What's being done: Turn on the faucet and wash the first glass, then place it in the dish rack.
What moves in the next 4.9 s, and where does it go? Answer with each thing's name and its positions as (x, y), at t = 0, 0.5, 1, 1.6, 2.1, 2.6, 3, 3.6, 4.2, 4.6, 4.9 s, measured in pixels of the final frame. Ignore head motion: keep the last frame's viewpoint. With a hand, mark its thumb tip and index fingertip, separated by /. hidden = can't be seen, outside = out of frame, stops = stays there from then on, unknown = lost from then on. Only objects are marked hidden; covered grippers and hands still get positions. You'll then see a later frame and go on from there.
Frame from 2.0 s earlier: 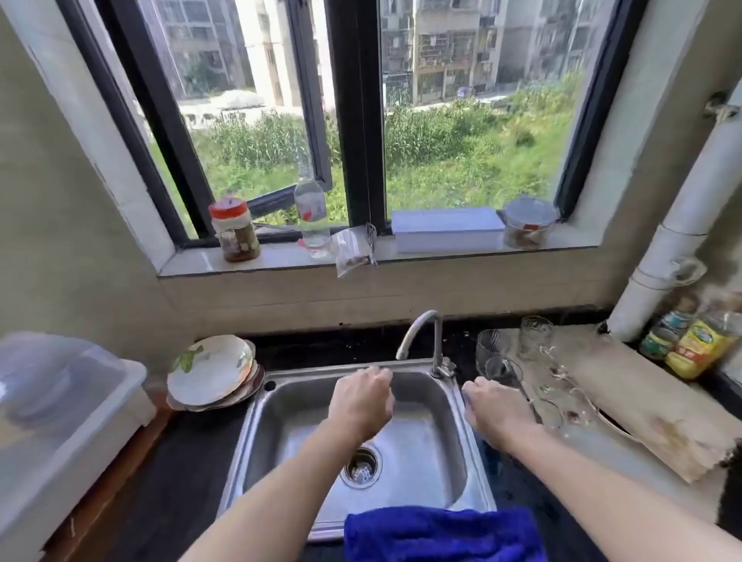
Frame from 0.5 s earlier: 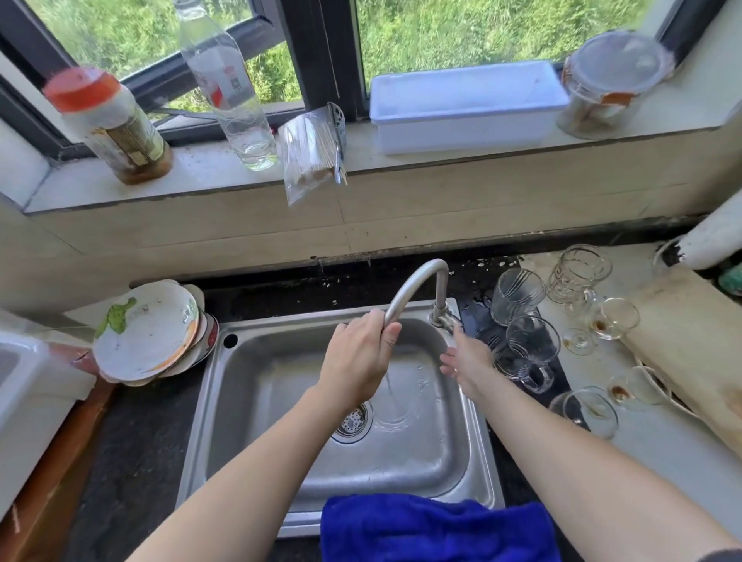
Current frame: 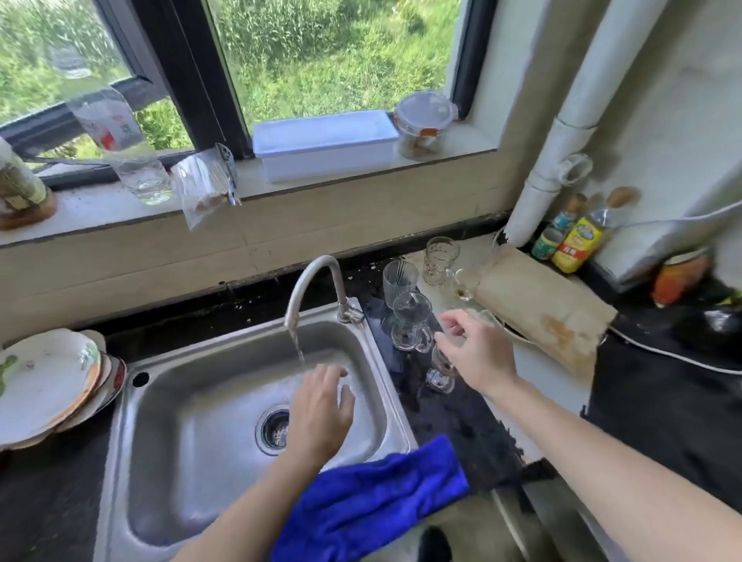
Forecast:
clear stemmed wine glass: (444, 360) (448, 360) (320, 396) (291, 387) (278, 371) (287, 369) (293, 370) (294, 372) (286, 367) (284, 342) (300, 343)
left hand: (344, 389)/(343, 378) (368, 441)/(365, 435) (296, 461)/(292, 460) (266, 427)/(262, 425) (268, 417)/(265, 411) (271, 414)/(276, 416) (266, 401)/(274, 406) (272, 406)/(275, 409) (234, 361)/(235, 361) (237, 351)/(239, 352) (285, 372)/(285, 370)
right hand: (436, 335)/(438, 319) (441, 377)/(444, 334) (313, 401)/(326, 358) (271, 374)/(308, 366) (274, 382)/(280, 348) (275, 378)/(284, 349) (280, 374)/(285, 346) (274, 368)/(288, 348) (288, 360)/(295, 347) (291, 339)/(298, 336) (303, 350)/(309, 345)

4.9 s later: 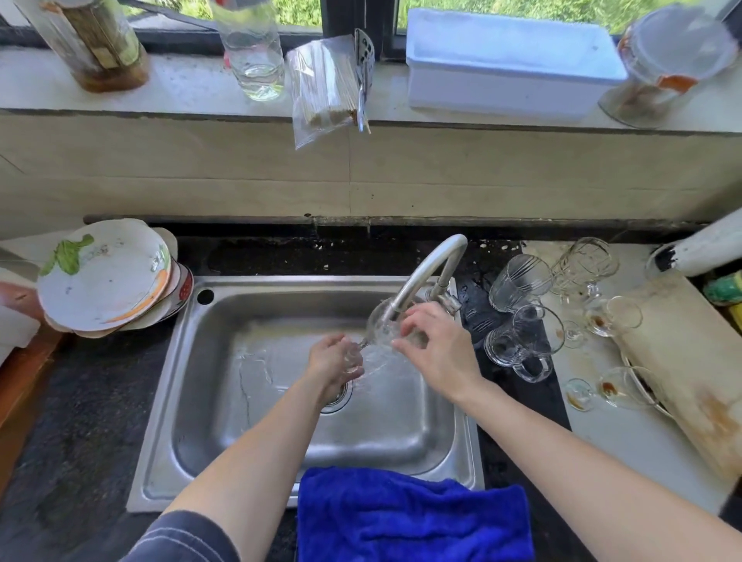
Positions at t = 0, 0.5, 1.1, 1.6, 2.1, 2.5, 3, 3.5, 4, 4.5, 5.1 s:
clear stemmed wine glass: (385, 324) (381, 331) (368, 338) (363, 333) (370, 341) (364, 339) (367, 349) (361, 351) (361, 357) (373, 348) (374, 352)
left hand: (355, 346)/(355, 341) (347, 307)/(351, 306) (330, 313)/(335, 315) (341, 320)/(346, 322) (351, 334)/(353, 340) (340, 336)/(344, 327) (334, 347)/(339, 349) (338, 339)/(345, 343) (342, 361)/(342, 362) (345, 369)/(347, 375) (332, 318)/(318, 313)
right hand: (391, 342)/(401, 338) (394, 361)/(381, 348) (399, 371)/(380, 356) (375, 365)/(373, 357) (383, 357)/(372, 351) (383, 365)/(373, 358) (388, 363)/(378, 358) (373, 385)/(369, 375) (382, 375)/(372, 371) (364, 380)/(356, 350) (389, 331)/(395, 313)

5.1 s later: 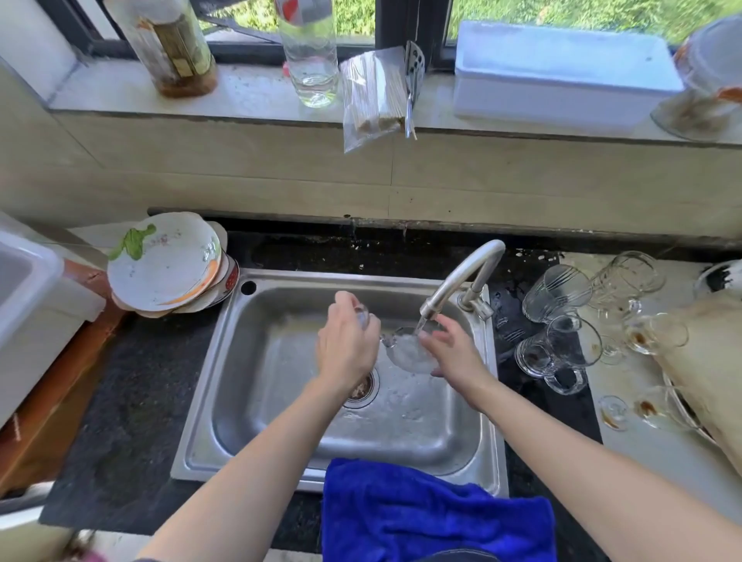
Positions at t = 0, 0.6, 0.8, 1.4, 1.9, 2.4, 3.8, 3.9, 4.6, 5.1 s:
clear stemmed wine glass: (406, 350) (402, 338) (407, 335) (401, 324) (408, 321) (411, 332) (416, 353) (413, 352) (414, 330) (457, 345)
left hand: (368, 314)/(356, 308) (357, 311)/(351, 313) (355, 321)/(348, 323) (376, 365)/(379, 375) (373, 354)/(364, 360) (368, 353)/(358, 355) (356, 356)/(355, 358) (359, 347)/(355, 346) (359, 352)/(356, 354) (434, 332)/(433, 334)
right hand: (421, 331)/(428, 315) (413, 315)/(412, 330) (426, 310)/(425, 322) (411, 357)/(391, 327) (438, 301)/(413, 307) (468, 293)/(427, 309) (421, 312)/(414, 329) (404, 325)/(414, 345) (400, 339)/(406, 308) (452, 371)/(459, 323)

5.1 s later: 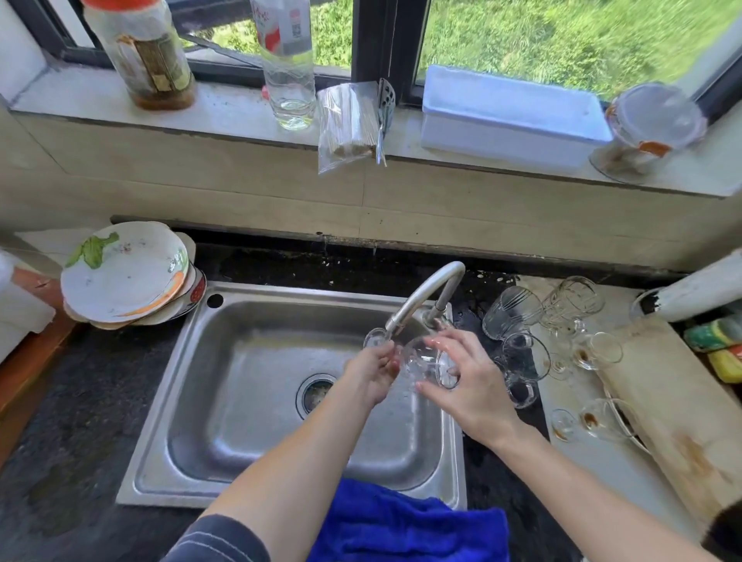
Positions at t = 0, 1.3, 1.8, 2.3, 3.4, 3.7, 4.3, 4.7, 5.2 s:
clear stemmed wine glass: (420, 359) (440, 364) (439, 391) (419, 396) (378, 386) (485, 407) hidden hidden hidden
left hand: (398, 347)/(398, 349) (379, 324)/(388, 322) (404, 347)/(408, 336) (391, 338)/(391, 348) (330, 352)/(337, 353) (400, 374)/(403, 375) outside unknown
right hand: (414, 384)/(422, 338) (443, 362)/(438, 362) (416, 421)/(430, 384) (397, 424)/(403, 386) (383, 344)/(381, 363) (456, 374)/(461, 380) outside unknown

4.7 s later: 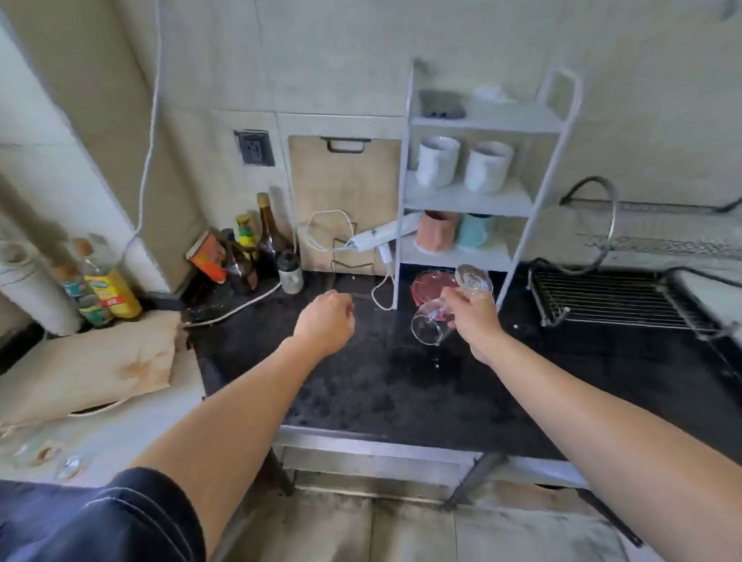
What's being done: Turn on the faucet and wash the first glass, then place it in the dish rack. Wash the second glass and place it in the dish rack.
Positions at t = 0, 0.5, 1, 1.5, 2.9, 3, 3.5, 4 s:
clear stemmed wine glass: (439, 316) (593, 322) (699, 309) (702, 254) (708, 270) hidden hidden hidden
left hand: (348, 310)/(350, 309) (526, 288)/(529, 291) (663, 239)/(662, 235) (643, 243)/(626, 253) (475, 333)/(464, 333) (432, 340)/(422, 338) (184, 407)/(175, 403) outside
right hand: (443, 291)/(441, 294) (605, 313)/(599, 315) (697, 300)/(697, 312) (680, 263)/(674, 276) (525, 332)/(515, 325) (492, 332)/(483, 323) (273, 350)/(266, 342) (78, 446)/(71, 428)

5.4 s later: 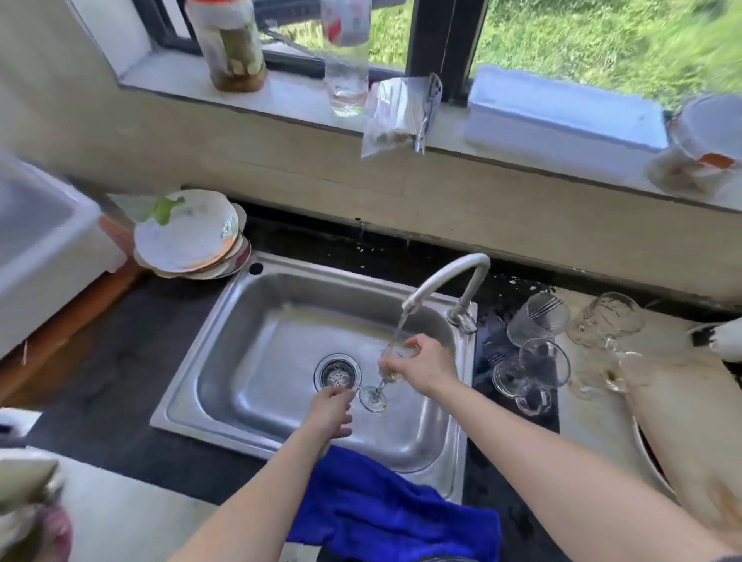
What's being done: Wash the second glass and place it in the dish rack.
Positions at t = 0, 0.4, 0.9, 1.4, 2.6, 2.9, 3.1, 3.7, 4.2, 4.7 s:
small clear stemmed wine glass: (392, 367) (382, 362) (378, 350) (383, 344) (382, 313) (393, 324) (401, 333) (392, 332) (388, 321) (381, 340)
left hand: (352, 395)/(351, 395) (352, 378)/(353, 373) (345, 358)/(349, 356) (349, 349)/(352, 356) (361, 293)/(344, 289) (363, 327)/(368, 327) (389, 334)/(396, 329) (375, 316)/(381, 315) (376, 313)/(379, 317) (361, 331)/(361, 336)
right hand: (378, 362)/(400, 345) (366, 344)/(392, 351) (365, 345)/(380, 326) (373, 338)/(383, 323) (395, 320)/(393, 326) (393, 333)/(401, 340) (405, 345)/(406, 341) (406, 352)/(395, 336) (390, 339)/(393, 329) (410, 350)/(392, 339)

